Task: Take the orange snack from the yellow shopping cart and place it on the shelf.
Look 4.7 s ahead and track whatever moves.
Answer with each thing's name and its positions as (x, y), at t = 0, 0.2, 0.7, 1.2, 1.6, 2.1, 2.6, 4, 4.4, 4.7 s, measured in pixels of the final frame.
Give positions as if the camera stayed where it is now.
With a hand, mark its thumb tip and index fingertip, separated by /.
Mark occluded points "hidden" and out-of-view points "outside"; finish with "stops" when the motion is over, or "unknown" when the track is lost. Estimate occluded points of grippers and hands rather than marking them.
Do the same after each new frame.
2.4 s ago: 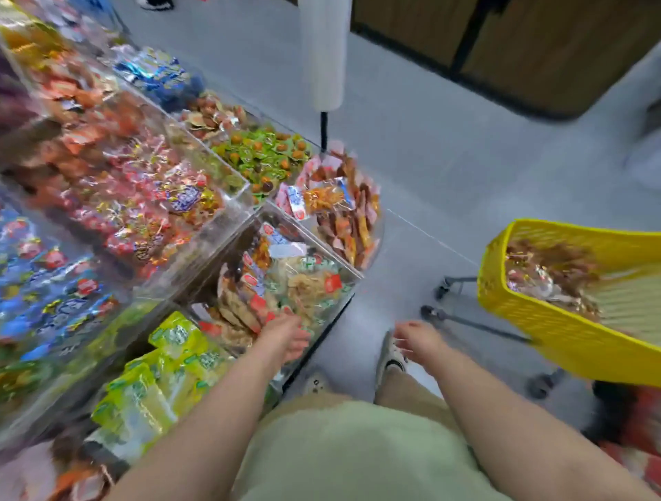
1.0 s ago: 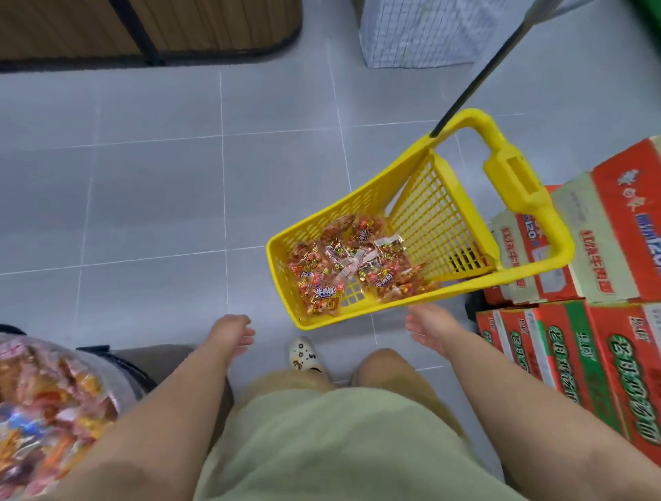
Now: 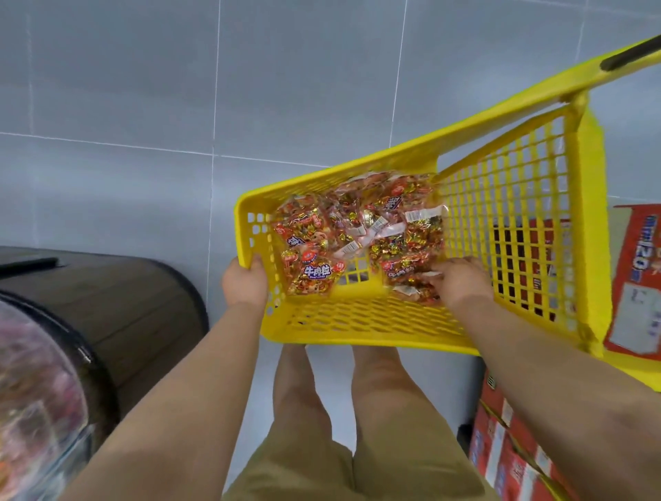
orange beef snack packet: (407, 269) (413, 272) (351, 268) (316, 277) (319, 267) (295, 265) (295, 266) hidden hidden hidden
orange beef snack packet: hidden hidden hidden (409, 271) (378, 246) (334, 268) (333, 272) outside outside outside
orange beef snack packet: (424, 229) (424, 229) (424, 229) (424, 229) (424, 229) (420, 232) (412, 230) outside outside outside
left hand: (253, 254)/(259, 264) (256, 252)/(255, 259) (352, 268)/(346, 250) (319, 264)/(311, 255) (322, 228)/(313, 238) (333, 260)/(316, 250) (332, 262)/(315, 253) outside outside outside
right hand: (434, 274)/(433, 268) (429, 263)/(423, 262) (378, 242)/(370, 251) (401, 270)/(400, 259) (394, 243)/(401, 245) (432, 225)/(437, 221) (395, 241)/(433, 227) outside outside outside

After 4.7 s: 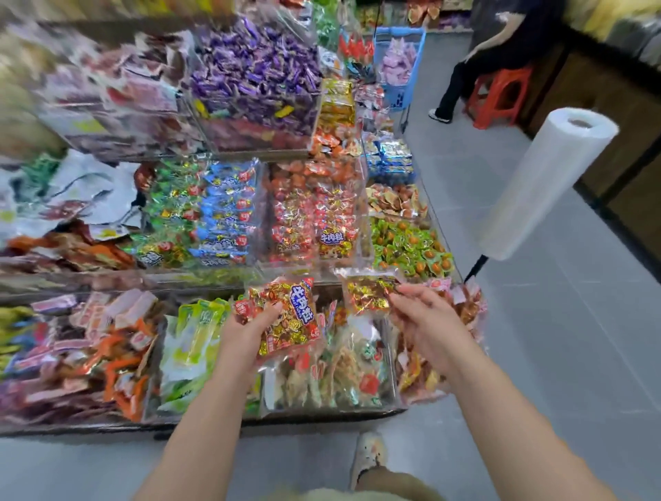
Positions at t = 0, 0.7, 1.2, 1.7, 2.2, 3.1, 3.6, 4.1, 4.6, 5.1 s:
orange beef snack packet: (283, 315) (264, 244) (230, 208) (240, 187) (254, 182) (262, 177) (286, 183) (312, 208) (320, 225) (323, 228)
orange beef snack packet: (370, 292) (334, 243) (323, 227) (325, 221) (326, 241) (326, 230) hidden hidden hidden hidden
left hand: (289, 304)/(270, 304) (264, 248)/(250, 249) (251, 217)/(239, 217) (261, 200)/(250, 202) (269, 201)/(258, 201) (277, 199)/(267, 202) (294, 201)/(286, 204) (269, 194)/(267, 196) (268, 198)/(267, 202) (266, 196)/(266, 202)
right hand: (391, 301)/(394, 291) (352, 226)/(351, 231) (346, 218)/(350, 211) (343, 209)/(342, 199) (340, 246)/(333, 232) (319, 234)/(328, 219) (318, 208)/(332, 198) (325, 230)/(321, 228) (341, 253)/(319, 228) (339, 259)/(319, 226)

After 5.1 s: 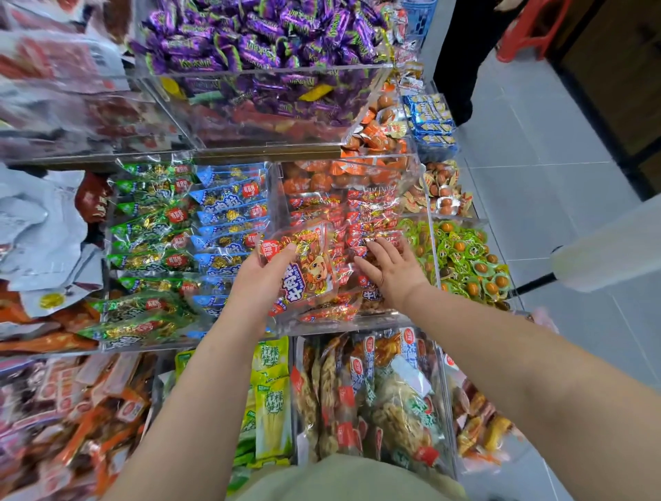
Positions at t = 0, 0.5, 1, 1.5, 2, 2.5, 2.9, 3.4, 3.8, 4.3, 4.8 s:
orange beef snack packet: (299, 269) (327, 272) (353, 309) (384, 278) (375, 276) (372, 275) (372, 275) (372, 275) (372, 275) (372, 275) hidden
left hand: (294, 241)/(294, 247) (308, 257)/(317, 252) (355, 314)/(348, 286) (323, 255)/(308, 231) (294, 258)/(241, 217) (286, 259)/(240, 220) (285, 259)/(241, 220) (284, 258)/(241, 221) (285, 258)/(242, 220) (307, 264)/(310, 252) (390, 438)/(390, 454)
right hand: (381, 293)/(355, 250) (360, 247)/(356, 240) (351, 322)/(353, 239) (387, 287)/(388, 255) (381, 307)/(379, 298) (379, 307)/(377, 299) (384, 305)/(375, 299) (366, 308)/(371, 241) (359, 308)/(369, 243) (374, 306)/(378, 267) outside

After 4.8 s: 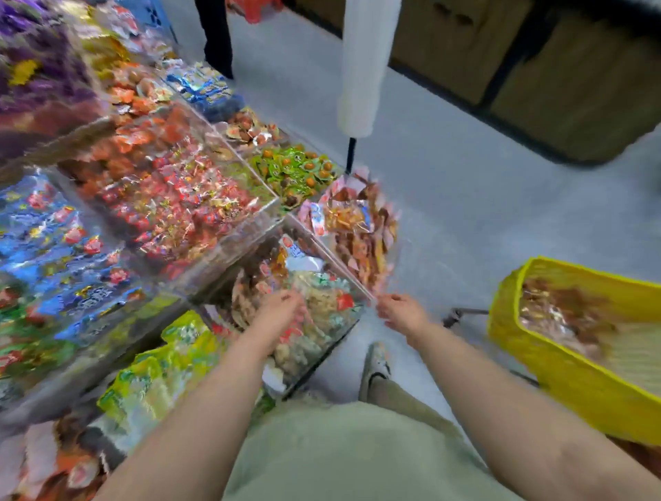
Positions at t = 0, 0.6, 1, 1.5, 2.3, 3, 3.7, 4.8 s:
orange beef snack packet: hidden hidden (528, 328) (528, 328) (528, 322) (596, 306) (534, 289) (526, 263)
orange beef snack packet: hidden hidden hidden (527, 302) (527, 302) (527, 302) (524, 312) (542, 287)
orange beef snack packet: hidden hidden hidden hidden hidden hidden (518, 335) (550, 304)
left hand: (302, 300)/(305, 307) (424, 368)/(428, 372) (491, 354)/(496, 360) (508, 286)/(505, 289) (511, 286)/(511, 292) (591, 308)/(574, 298) (527, 289)/(524, 288) (541, 281)/(524, 281)
right hand: (381, 306)/(378, 308) (547, 445)/(548, 449) (616, 428)/(610, 428) (620, 340)/(605, 345) (538, 339)/(534, 332) (592, 319)/(581, 321) (521, 325)/(523, 329) (552, 304)/(551, 307)

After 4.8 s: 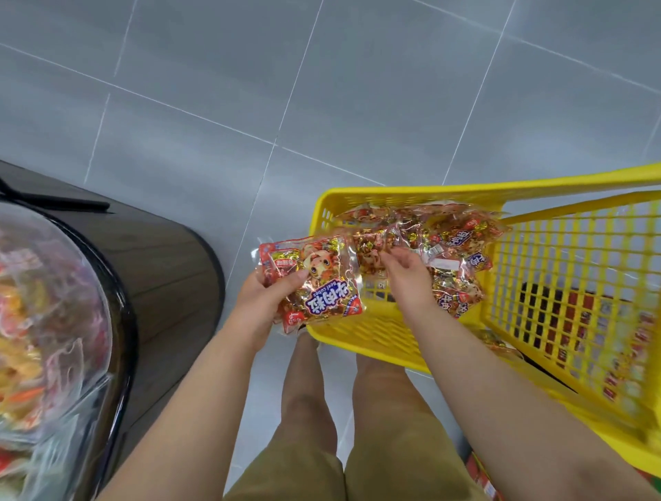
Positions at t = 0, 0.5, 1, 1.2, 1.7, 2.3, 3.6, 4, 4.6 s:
orange beef snack packet: (316, 279) (285, 279) (228, 304) (138, 362) outside outside hidden hidden hidden
orange beef snack packet: (376, 251) (357, 254) (373, 281) (306, 301) (43, 485) outside outside outside hidden
left hand: (306, 275)/(303, 260) (280, 273)/(278, 261) (230, 287)/(230, 265) (156, 331)/(157, 306) outside outside outside outside unknown
right hand: (378, 251)/(382, 251) (355, 256)/(364, 255) (387, 276)/(417, 260) (340, 275)/(334, 286) (81, 431)/(78, 411) outside outside outside outside

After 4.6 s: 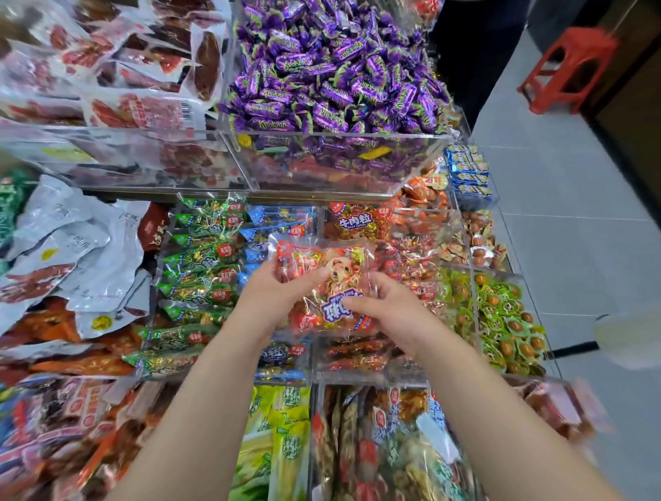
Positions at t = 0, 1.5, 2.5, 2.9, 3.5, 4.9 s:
orange beef snack packet: hidden (270, 280) (272, 279) (296, 267) (359, 248) (358, 265)
orange beef snack packet: (330, 287) (360, 232) (362, 236) (361, 229) stops
left hand: (333, 265)/(311, 259) (269, 263)/(265, 262) (271, 261)/(271, 264) (289, 254)/(292, 254) (333, 277)/(297, 230) (331, 287)/(303, 235)
right hand: (336, 298)/(344, 276) (373, 223)/(399, 210) (390, 246)/(397, 243) (383, 263)/(384, 263) (365, 258)/(391, 243) (355, 268)/(403, 228)

